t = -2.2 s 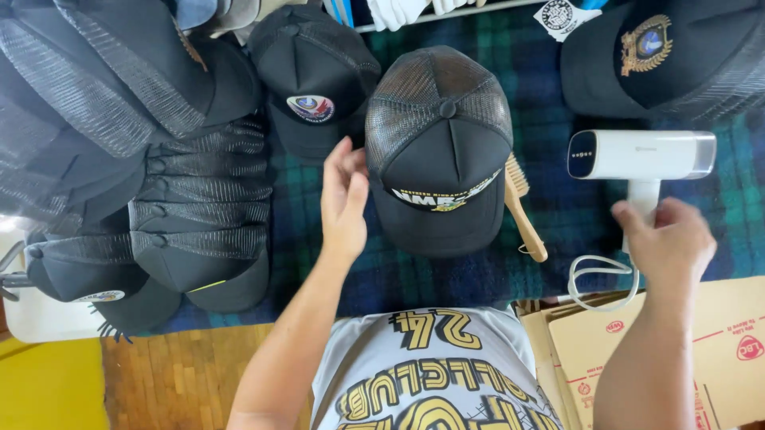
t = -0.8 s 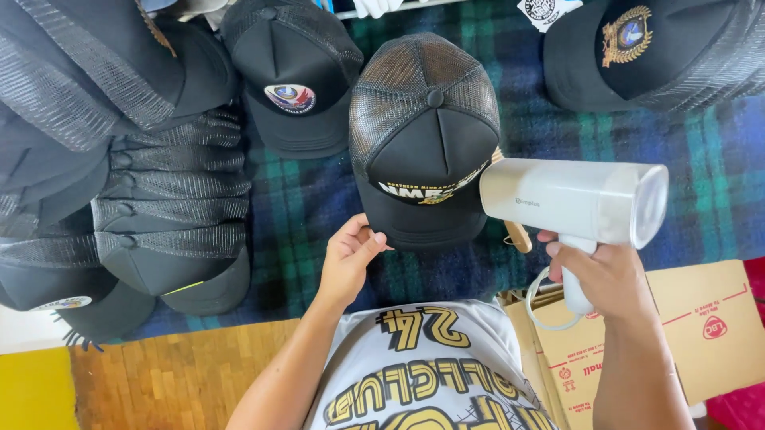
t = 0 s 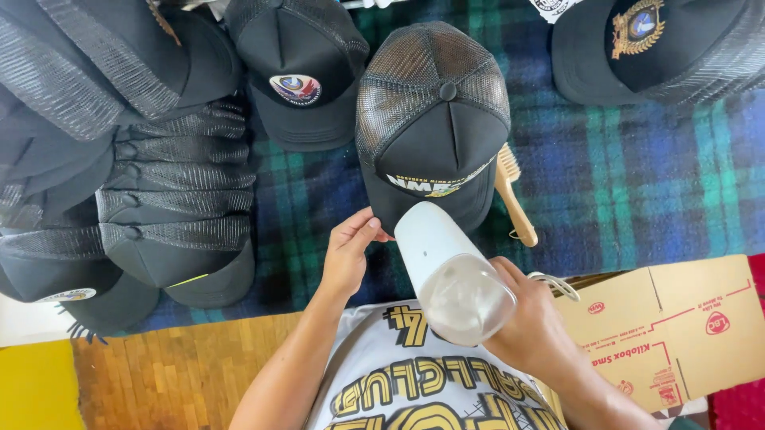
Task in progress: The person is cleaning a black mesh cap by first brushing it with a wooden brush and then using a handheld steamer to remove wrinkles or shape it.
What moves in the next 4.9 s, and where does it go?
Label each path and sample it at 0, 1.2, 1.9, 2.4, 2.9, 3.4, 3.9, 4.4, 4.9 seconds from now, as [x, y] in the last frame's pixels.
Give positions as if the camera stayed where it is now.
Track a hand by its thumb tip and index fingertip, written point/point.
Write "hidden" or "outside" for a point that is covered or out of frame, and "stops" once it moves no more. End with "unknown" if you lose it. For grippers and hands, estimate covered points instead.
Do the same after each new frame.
white handheld steamer: [457, 272] [423, 269] [413, 264] [549, 233] [548, 232] [406, 267] [502, 257] [579, 215] [590, 178]
left hand: [377, 220]/[393, 212] [321, 221]/[374, 213] [311, 221]/[373, 213] [354, 227]/[385, 219] [382, 224]/[384, 223] [315, 214]/[376, 212] [353, 225]/[380, 209] [391, 227]/[399, 210] [390, 225]/[398, 216]
right hand: [465, 318]/[476, 275] [450, 313]/[453, 276] [439, 312]/[447, 279] [533, 267]/[541, 271] [530, 267]/[533, 258] [429, 303]/[442, 285] [494, 298]/[508, 271] [559, 235]/[544, 239] [556, 214]/[548, 214]

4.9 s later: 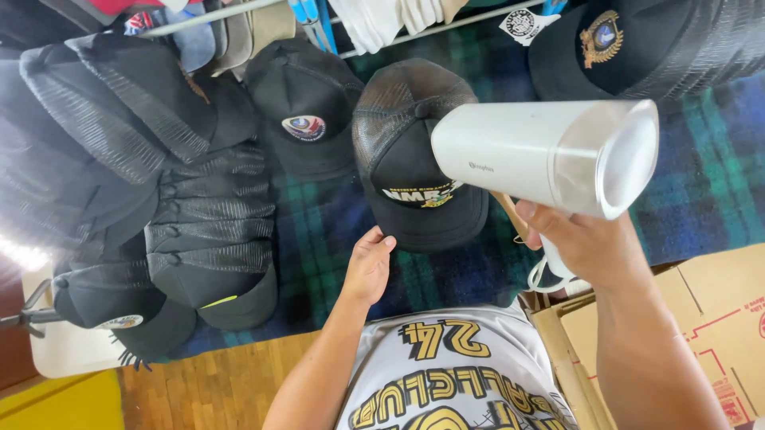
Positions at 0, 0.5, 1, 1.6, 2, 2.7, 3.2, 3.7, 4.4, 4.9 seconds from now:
white handheld steamer: [544, 165] [436, 173] [484, 143] [563, 200] [465, 264] [507, 254] [552, 209] [634, 181] [642, 165] [642, 165]
wooden brush: [515, 215] [515, 215] [515, 215] [515, 215] [515, 215] [515, 215] [515, 215] [515, 215] [515, 215] [500, 187]
left hand: [394, 237]/[401, 228] [393, 237]/[388, 241] [393, 237]/[401, 228] [388, 235]/[399, 224] [326, 231]/[382, 215] [320, 232]/[381, 216] [330, 231]/[385, 218] [350, 227]/[384, 220] [393, 235]/[399, 228] [389, 233]/[400, 223]
right hand: [519, 199]/[517, 202] [443, 225]/[470, 210] [480, 201]/[501, 221] [560, 229]/[551, 245] [474, 299]/[490, 284] [500, 293]/[523, 288] [540, 229]/[539, 269] [620, 218]/[604, 207] [546, 206]/[559, 193] [529, 205]/[527, 206]

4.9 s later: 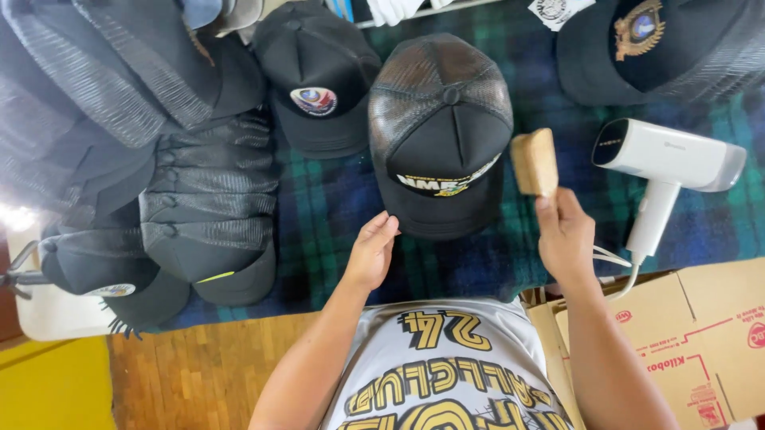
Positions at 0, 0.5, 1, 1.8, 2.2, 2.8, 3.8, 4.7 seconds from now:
black mesh cap with NMR-XIII logo: [440, 137] [446, 138] [443, 137] [442, 139] [441, 139] [441, 138] [441, 126] [435, 111]
wooden brush: [539, 179] [425, 233] [396, 231] [525, 199] [471, 242] [464, 237] [549, 200] [549, 200]
left hand: [396, 218]/[408, 208] [365, 212]/[410, 212] [340, 212]/[404, 216] [383, 222]/[409, 232] [394, 224]/[409, 234] [360, 213]/[411, 223] [386, 186]/[386, 177] [376, 175]/[394, 143]
right hand: [543, 199]/[539, 200] [444, 254]/[459, 234] [418, 252]/[438, 244] [536, 222]/[537, 221] [476, 259]/[488, 255] [476, 256]/[486, 247] [533, 184]/[532, 153] [498, 185]/[501, 139]

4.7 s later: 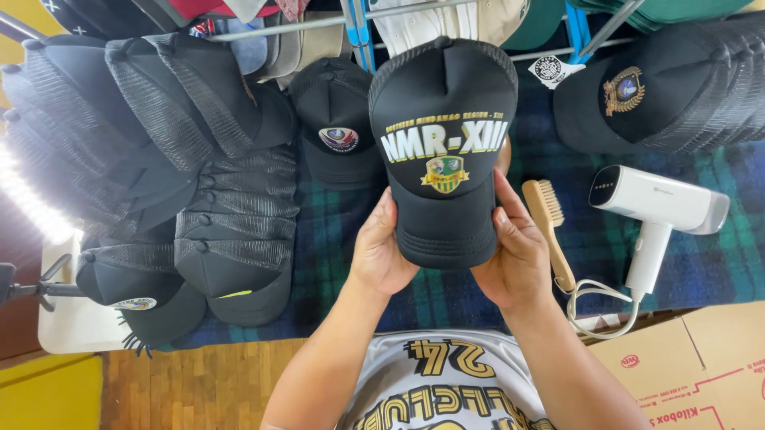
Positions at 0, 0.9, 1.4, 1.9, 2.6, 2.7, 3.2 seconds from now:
black mesh cap with NMR-XIII logo: [443, 149] [370, 149] [391, 157] [397, 199] [358, 249] [381, 260] [431, 251]
left hand: [391, 200]/[407, 174] [381, 229]/[380, 184] [382, 258]/[339, 228] [359, 230]/[360, 196] [305, 263]/[315, 270] [310, 259]/[325, 259] [350, 254]/[386, 238]
right hand: [498, 215]/[501, 175] [403, 250]/[441, 183] [453, 267]/[417, 237] [481, 252]/[398, 267] [445, 232]/[448, 200] [473, 213]/[461, 171] [511, 214]/[498, 195]

